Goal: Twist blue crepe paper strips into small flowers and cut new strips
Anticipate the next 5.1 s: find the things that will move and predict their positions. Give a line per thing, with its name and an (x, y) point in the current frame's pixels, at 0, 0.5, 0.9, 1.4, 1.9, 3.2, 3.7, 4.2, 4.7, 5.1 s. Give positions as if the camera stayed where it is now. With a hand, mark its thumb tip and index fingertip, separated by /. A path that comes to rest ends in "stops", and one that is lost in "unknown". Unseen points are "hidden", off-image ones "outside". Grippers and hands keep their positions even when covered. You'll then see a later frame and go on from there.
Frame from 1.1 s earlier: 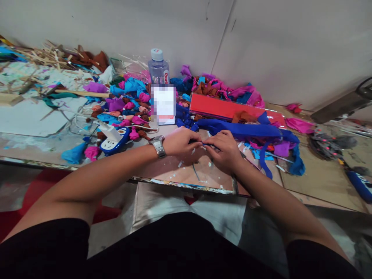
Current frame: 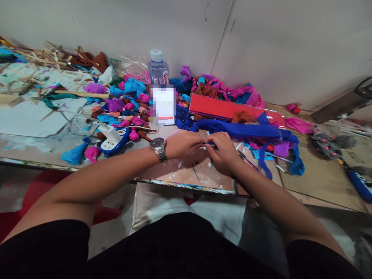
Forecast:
small blue crepe paper strip: (207, 143) (206, 143) (207, 142) (207, 142) (204, 141) (203, 145) (202, 147) (200, 148) stops
left hand: (203, 145)/(200, 146) (203, 146)/(199, 147) (206, 140)/(198, 147) (205, 142)/(200, 146) (202, 144)/(205, 140) (204, 146)/(198, 151) stops

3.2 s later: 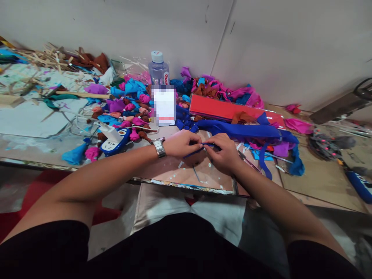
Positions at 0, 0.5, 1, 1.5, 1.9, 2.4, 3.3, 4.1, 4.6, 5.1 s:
left hand: (204, 146)/(198, 151) (204, 150)/(199, 154) (202, 151)/(200, 152) (201, 151)/(199, 153) (204, 150)/(199, 152) (202, 147)/(200, 149) (202, 146)/(201, 145) (200, 143)/(201, 143) (202, 144)/(200, 143) (203, 144)/(203, 143)

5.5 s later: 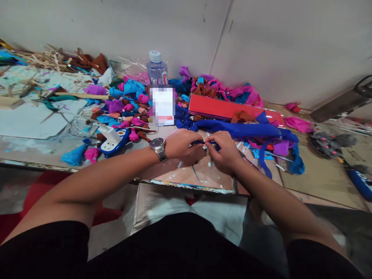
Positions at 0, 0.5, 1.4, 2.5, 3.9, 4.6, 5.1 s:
left hand: (203, 145)/(201, 144) (202, 146)/(200, 147) (200, 141)/(200, 141) (198, 147)/(200, 148) (202, 148)/(197, 152) stops

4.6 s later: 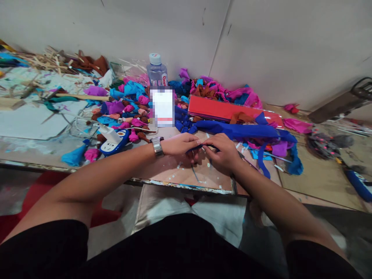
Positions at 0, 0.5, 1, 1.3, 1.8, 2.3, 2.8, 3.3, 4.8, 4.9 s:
small blue crepe paper strip: (200, 146) (200, 147) (201, 144) (202, 145) (205, 145) (208, 144) (206, 144) (207, 144) (204, 143) (204, 143)
left hand: (207, 142)/(201, 153) (206, 147)/(199, 153) (204, 143)/(198, 149) (206, 145)/(198, 150) (204, 144)/(200, 148) stops

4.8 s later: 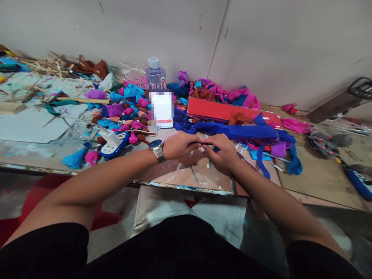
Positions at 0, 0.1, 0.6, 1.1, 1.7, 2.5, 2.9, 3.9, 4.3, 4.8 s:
left hand: (201, 145)/(199, 146) (202, 146)/(199, 147) (202, 148)/(200, 152) (203, 147)/(200, 154) (206, 148)/(198, 155) (208, 144)/(200, 153) (207, 145)/(198, 153) stops

